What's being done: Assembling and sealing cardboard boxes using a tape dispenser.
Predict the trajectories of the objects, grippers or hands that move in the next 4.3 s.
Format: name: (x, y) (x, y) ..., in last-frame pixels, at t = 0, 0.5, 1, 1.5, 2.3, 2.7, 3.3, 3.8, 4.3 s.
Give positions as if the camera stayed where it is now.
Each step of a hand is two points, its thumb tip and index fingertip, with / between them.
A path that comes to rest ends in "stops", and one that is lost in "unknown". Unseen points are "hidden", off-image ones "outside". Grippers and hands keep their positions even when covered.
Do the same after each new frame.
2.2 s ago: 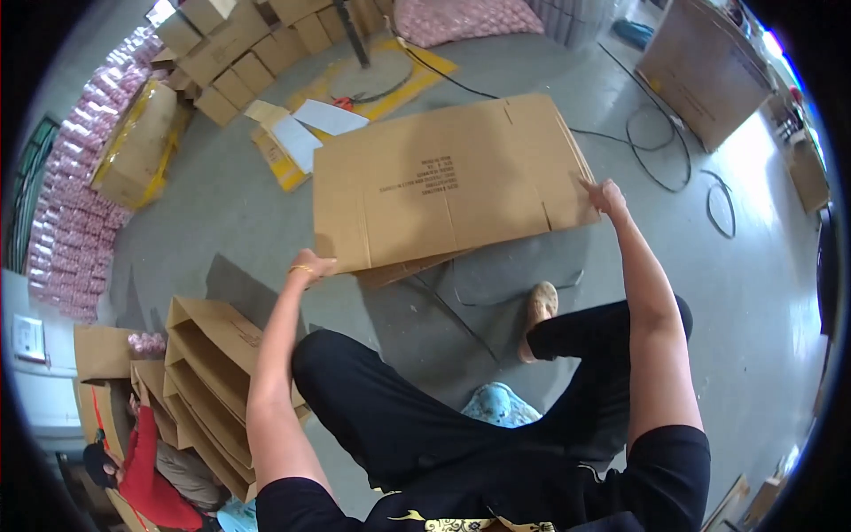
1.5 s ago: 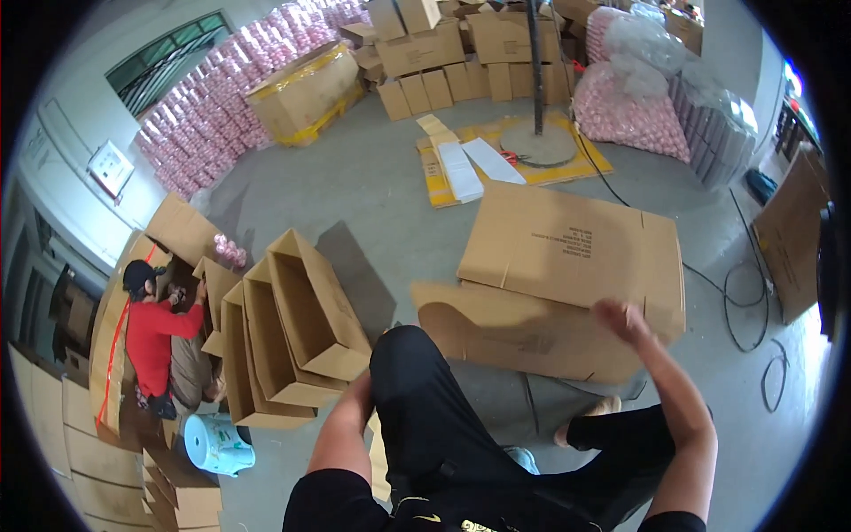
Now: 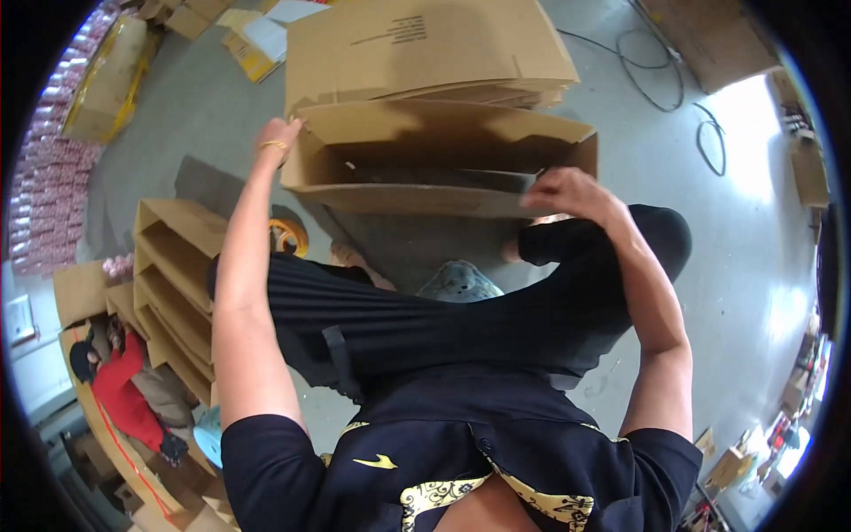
brown cardboard box: (439, 157) (445, 156) (433, 153) (437, 160) (439, 164) (437, 162) (439, 178) (444, 171) (455, 165)
left hand: (302, 122)/(288, 131) (363, 139)/(335, 143) (314, 178)/(307, 175) (365, 197)/(365, 171) (372, 182)/(368, 116) (359, 133)/(363, 119) (374, 213)/(372, 163) (398, 231)/(404, 173) (202, 209)/(220, 187)
right hand: (537, 195)/(539, 172) (557, 177)/(553, 156) (528, 186)/(526, 176) (489, 146)/(486, 100) (480, 136)/(468, 124) (488, 125)/(485, 116) (459, 180)/(463, 135) (527, 146)/(557, 125) (568, 144)/(582, 129)

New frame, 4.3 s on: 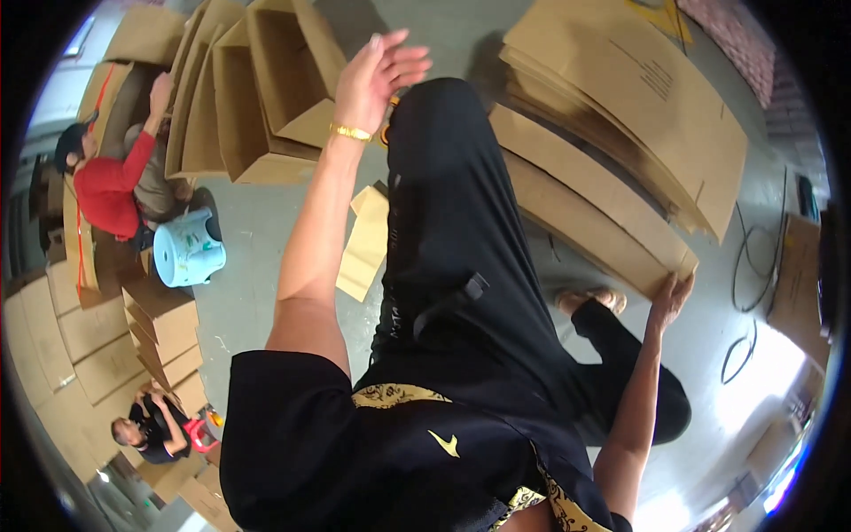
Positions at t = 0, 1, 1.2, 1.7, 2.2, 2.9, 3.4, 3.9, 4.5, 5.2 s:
brown cardboard box: (592, 206) (582, 217) (584, 217) (610, 247) (601, 255) (601, 255) (601, 255) (601, 255) (623, 246) (587, 218)
orange tape dispenser: (390, 120) (380, 75) outside (611, 217) (610, 217) (615, 221) (600, 207) (599, 210) (605, 214) (451, 142)
left hand: (375, 42)/(408, 38) (337, 77)/(351, 79) outside (627, 194)/(615, 197) (623, 192)/(614, 201) (621, 201)/(605, 207) (609, 197)/(594, 195) (604, 191)/(583, 191) (616, 200)/(586, 189) (429, 124)/(410, 121)
right hand: (675, 275)/(690, 274) (668, 271)/(680, 263) (668, 275)/(681, 267) (667, 265)/(679, 259) (652, 259)/(635, 257) (649, 253)/(637, 249) (699, 295)/(693, 293) (688, 276)/(686, 277) (680, 246)/(698, 251) (678, 247)/(699, 249)

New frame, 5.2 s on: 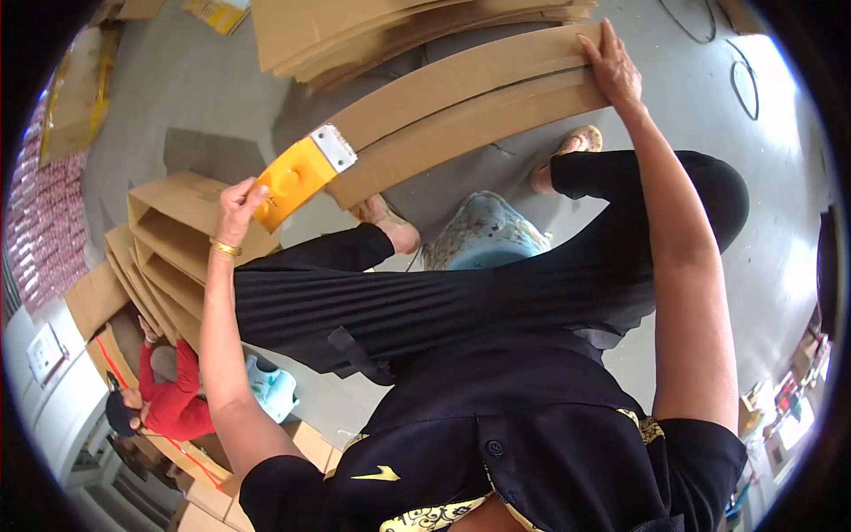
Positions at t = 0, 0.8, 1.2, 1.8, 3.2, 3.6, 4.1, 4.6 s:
brown cardboard box: (459, 109) (454, 108) (451, 108) (441, 103) (431, 106) (382, 149) (357, 202) (164, 162)
orange tape dispenser: (300, 177) (259, 203) (253, 212) (265, 205) (254, 175) (272, 190) (222, 209) (160, 322)
left hand: (267, 190)/(259, 199) (258, 205)/(250, 214) (248, 221)/(240, 228) (297, 178)/(283, 178) (293, 120)/(283, 109) (322, 111)/(306, 59) (275, 139)/(269, 124) (137, 257)/(134, 273)

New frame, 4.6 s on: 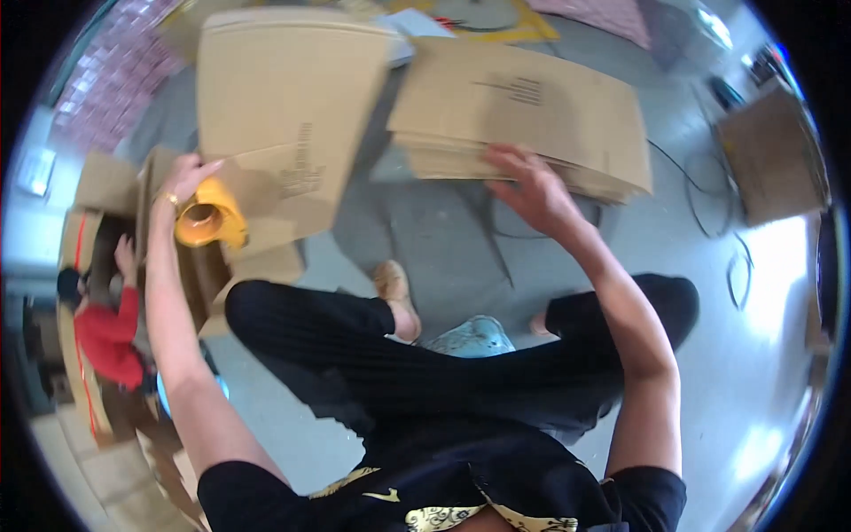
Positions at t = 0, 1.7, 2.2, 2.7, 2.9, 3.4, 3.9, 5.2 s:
brown cardboard box: (286, 126) (262, 163) stops
brown cardboard box: (525, 104) (587, 125) (529, 181) (502, 230) (508, 230) (517, 236) (515, 225) (500, 216)
orange tape dispenser: (210, 217) (331, 245) stops
left hand: (221, 165)/(202, 174) (478, 82)/(462, 89) (332, 104)/(363, 113) (440, 216)/(441, 207) (468, 226)/(468, 228) (483, 235)/(475, 230) (437, 152)/(444, 145) (440, 200)/(413, 179)
right hand: (498, 190)/(491, 160) (702, 211)/(711, 191) (694, 196)/(700, 204) (646, 207)/(661, 186) (537, 261)/(535, 229) (527, 274)/(540, 228) (556, 267)/(549, 256) (588, 241)/(594, 232)

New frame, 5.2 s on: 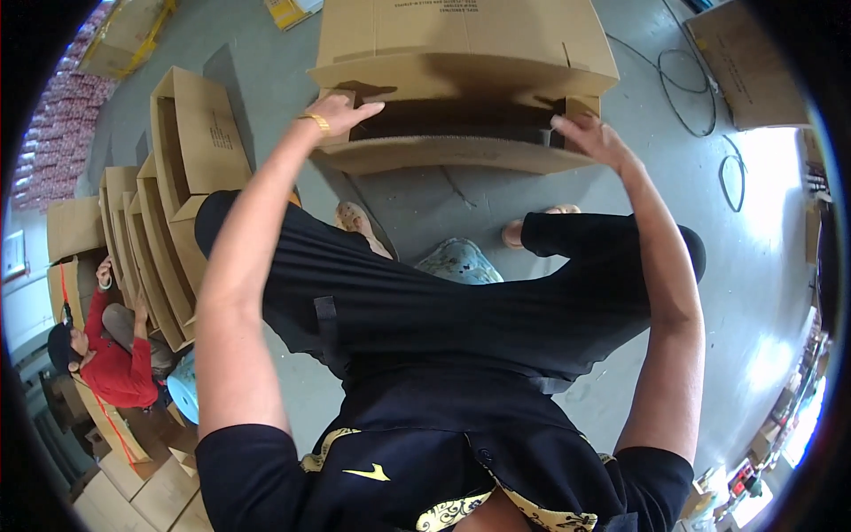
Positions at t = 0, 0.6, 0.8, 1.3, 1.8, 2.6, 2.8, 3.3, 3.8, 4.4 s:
brown cardboard box: (455, 117) (460, 109) (460, 107) (458, 103) (457, 115) (435, 139) (433, 140) (410, 146) (463, 136) (512, 151)
orange tape dispenser: (277, 194) (277, 194) (277, 194) (277, 194) (277, 194) (277, 194) (277, 194) (272, 212) (341, 67) (508, 122)
left hand: (379, 112)/(347, 100) (342, 132)/(310, 135) (352, 134)/(330, 132) (382, 135)/(378, 125) (378, 152)/(390, 95) (326, 107)/(327, 85) (244, 129)/(242, 131) (286, 229)/(282, 228) (294, 68)/(311, 74) (490, 107)/(478, 119)
right hand: (559, 125)/(564, 117) (559, 141)/(562, 145) (554, 152)/(551, 141) (489, 80)/(471, 62) (472, 137)/(476, 95) (481, 191)/(453, 125) (497, 184)/(467, 120) (492, 193)/(455, 129) (482, 168)/(476, 114) (553, 120)/(553, 106)

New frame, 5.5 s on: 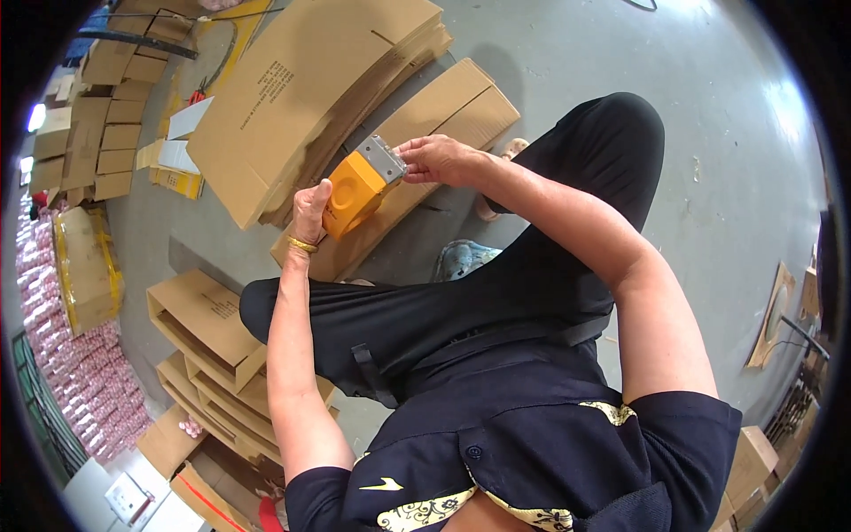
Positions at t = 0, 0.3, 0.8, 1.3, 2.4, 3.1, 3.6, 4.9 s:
brown cardboard box: (412, 153) (412, 153) (412, 153) (412, 153) (366, 179) (353, 207) (356, 217) (217, 364)
orange tape dispenser: (360, 184) (365, 183) (351, 193) (351, 194) (316, 227) (263, 312) (295, 296) (204, 372)
left hand: (327, 180)/(338, 202) (340, 189)/(341, 206) (328, 194)/(324, 214) (331, 194)/(334, 208) (299, 243)/(297, 251) (264, 308)/(258, 318) (296, 281)/(305, 268) (187, 352)/(176, 356)
right hand: (393, 149)/(390, 155) (405, 138)/(408, 141) (515, 42)/(515, 43) (484, 75)/(486, 72) (445, 78)/(463, 45) (459, 71)/(471, 39) (456, 72)/(466, 52) (324, 197)/(318, 210)

